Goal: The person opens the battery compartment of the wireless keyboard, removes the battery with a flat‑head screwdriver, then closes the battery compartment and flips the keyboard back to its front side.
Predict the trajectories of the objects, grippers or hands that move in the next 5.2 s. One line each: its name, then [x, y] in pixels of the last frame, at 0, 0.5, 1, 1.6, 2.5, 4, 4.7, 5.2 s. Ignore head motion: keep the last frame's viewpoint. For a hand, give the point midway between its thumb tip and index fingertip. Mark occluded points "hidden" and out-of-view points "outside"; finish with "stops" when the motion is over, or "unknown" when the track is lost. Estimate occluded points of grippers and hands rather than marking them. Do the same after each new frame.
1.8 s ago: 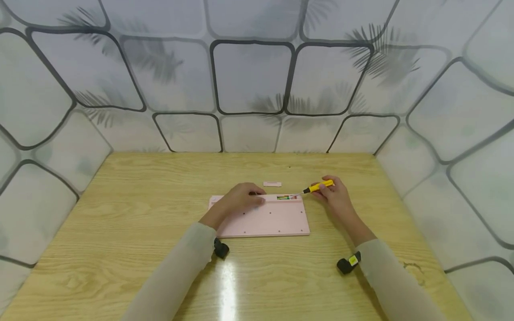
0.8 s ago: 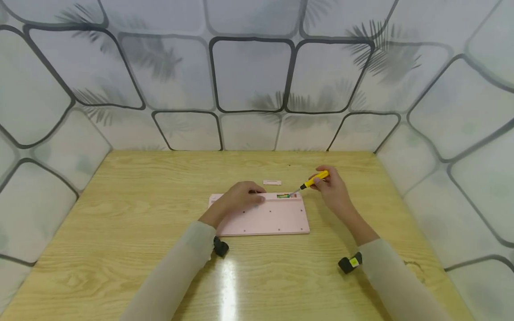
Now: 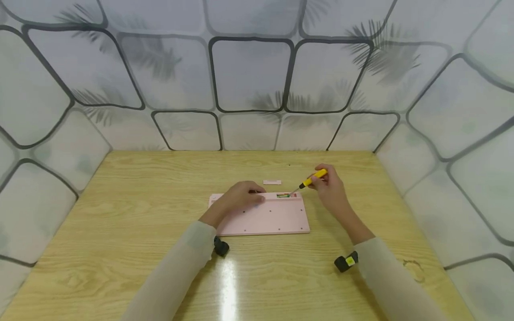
yellow-handled screwdriver: [308, 181] [313, 189] [306, 189] [307, 188] [326, 192] [343, 209] [343, 208] [340, 206]
right hand: [313, 173] [322, 184] [314, 186] [317, 185] [335, 190] [346, 215] [343, 211] [344, 206]

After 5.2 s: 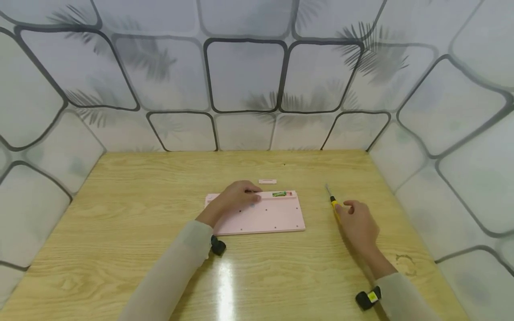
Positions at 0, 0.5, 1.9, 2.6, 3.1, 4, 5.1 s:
green battery: [279, 194] [279, 194] [279, 195] [283, 194] [284, 195] [282, 188] [287, 178]
right hand: [338, 203] [303, 193] [283, 193] [286, 190] [287, 195] [284, 189] [290, 178]

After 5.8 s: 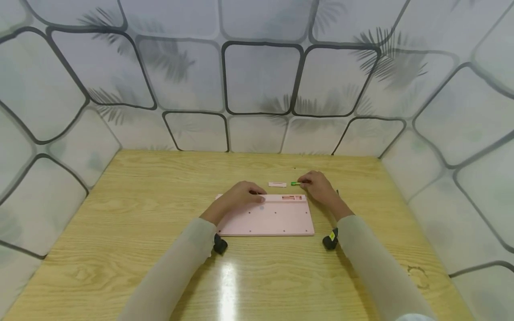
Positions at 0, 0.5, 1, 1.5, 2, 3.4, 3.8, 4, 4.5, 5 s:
small pink battery cover: [278, 185] [278, 185] [278, 185] [277, 183] [277, 183] [289, 187] [290, 195] stops
right hand: [298, 183] [299, 181] [286, 181] [279, 183] [277, 184] [291, 186] [292, 193] stops

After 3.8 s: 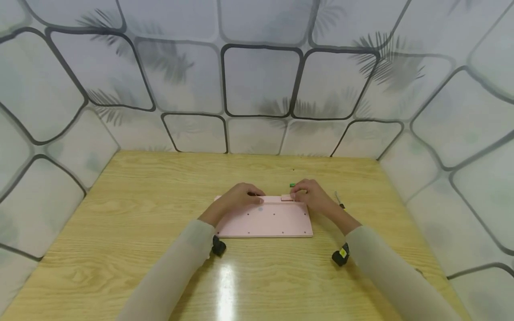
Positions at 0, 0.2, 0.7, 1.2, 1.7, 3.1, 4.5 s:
left hand: [264, 198] [264, 198] [264, 197] [265, 197] [264, 198] [264, 199] [285, 201]

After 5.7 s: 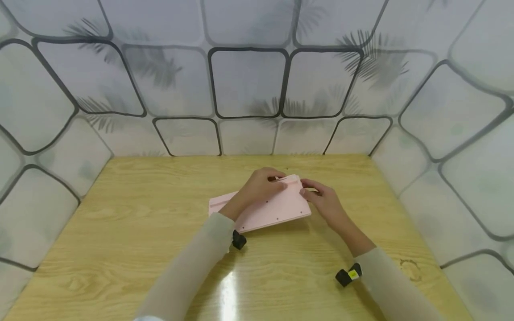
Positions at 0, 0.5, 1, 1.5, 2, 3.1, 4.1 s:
pink wireless keyboard: [260, 207] [265, 196] [271, 193] [261, 194] [245, 196] [222, 221] [236, 235]
small pink battery cover: [287, 180] [281, 158] hidden hidden hidden hidden hidden
left hand: [287, 179] [280, 161] [270, 152] [260, 146] [239, 156] [180, 192] [186, 216]
right hand: [300, 185] [296, 162] [284, 150] [266, 152] [241, 161] [217, 223] [285, 221]

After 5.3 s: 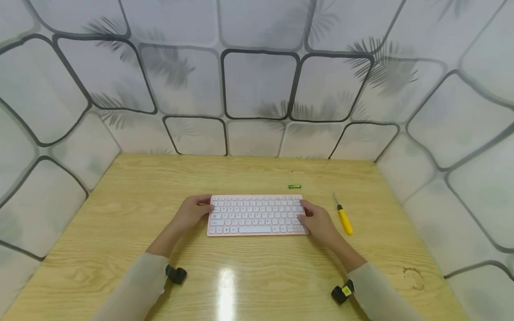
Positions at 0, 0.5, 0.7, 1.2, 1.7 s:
left hand: [214, 201] [214, 191] [214, 191] [215, 190] [214, 195]

